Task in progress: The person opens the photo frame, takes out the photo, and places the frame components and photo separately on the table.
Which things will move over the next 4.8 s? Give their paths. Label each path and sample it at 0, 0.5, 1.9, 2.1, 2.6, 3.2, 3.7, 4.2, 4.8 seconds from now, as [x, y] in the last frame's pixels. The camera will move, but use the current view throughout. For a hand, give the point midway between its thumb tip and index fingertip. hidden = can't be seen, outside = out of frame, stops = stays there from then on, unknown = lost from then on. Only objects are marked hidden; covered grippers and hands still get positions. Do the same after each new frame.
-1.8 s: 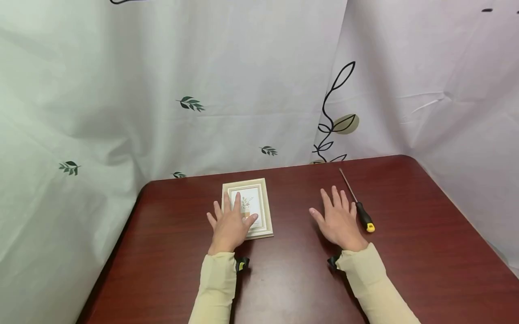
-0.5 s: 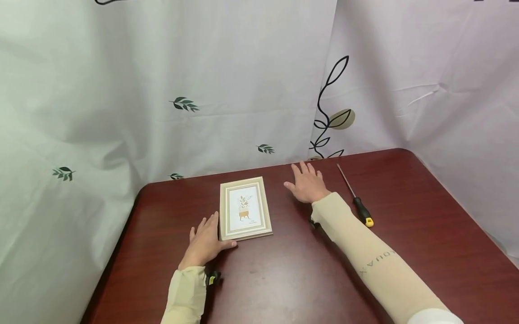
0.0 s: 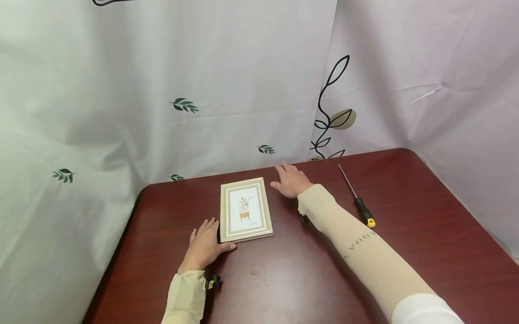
cream photo frame: [246, 210] [246, 210] [245, 208] [246, 208] [247, 204] [249, 200] [250, 197] [251, 194] [252, 190]
left hand: [221, 234] [222, 236] [222, 234] [222, 234] [223, 230] [223, 222] [223, 218] [225, 214] [232, 209]
right hand: [271, 174] [259, 179] [252, 183] [253, 182] [251, 176] [254, 167] [255, 166] stops

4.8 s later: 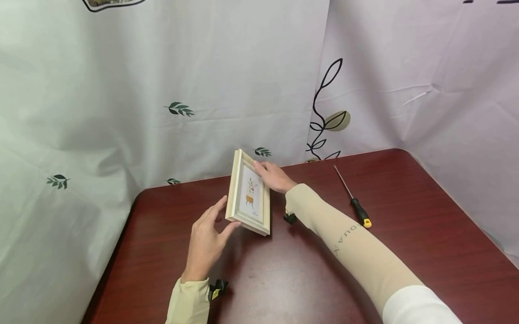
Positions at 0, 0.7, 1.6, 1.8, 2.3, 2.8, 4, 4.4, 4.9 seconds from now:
cream photo frame: [249, 193] [251, 192] [256, 192] [255, 192] [256, 188] [256, 185] [262, 190] [262, 191] [269, 193]
left hand: [229, 212] [232, 210] [239, 211] [236, 210] [235, 210] [234, 211] [241, 216] [242, 217] [246, 219]
right hand: [251, 164] [255, 155] [255, 155] [255, 155] [259, 153] [261, 154] [274, 153] [275, 154] [279, 158]

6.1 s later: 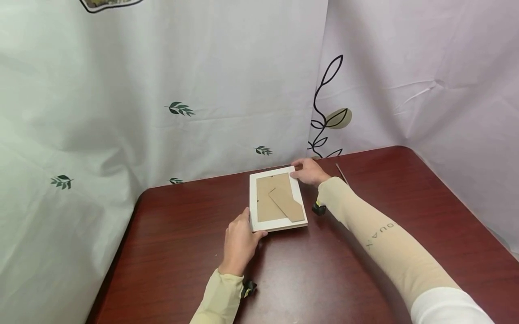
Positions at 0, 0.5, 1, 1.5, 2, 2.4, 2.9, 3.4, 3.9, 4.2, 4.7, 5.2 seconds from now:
black and yellow screwdriver: [342, 175] [342, 175] [342, 175] [342, 175] [342, 175] [342, 175] [342, 175] [342, 175] [342, 175] [342, 175] [342, 175] [332, 194]
left hand: [253, 222] [259, 227] [260, 229] [261, 230] [261, 232] [263, 234] [257, 215] [256, 213] [256, 212] [257, 211] [261, 212] [262, 214]
right hand: [289, 169] [289, 173] [290, 177] [290, 177] [291, 177] [290, 176] [293, 172] [304, 179] [328, 192] [342, 199] [356, 203] [355, 203]

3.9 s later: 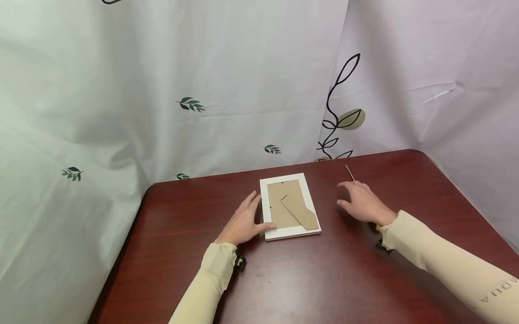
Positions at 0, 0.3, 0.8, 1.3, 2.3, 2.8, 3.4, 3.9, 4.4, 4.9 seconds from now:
black and yellow screwdriver: [350, 174] [350, 174] [350, 174] [364, 200] [366, 196] [353, 198] [331, 204] [320, 211] [314, 211] [313, 211]
right hand: [338, 194] [353, 201] [367, 206] [365, 206] [371, 207] [360, 209] [335, 212] [323, 216] [316, 217] [314, 220]

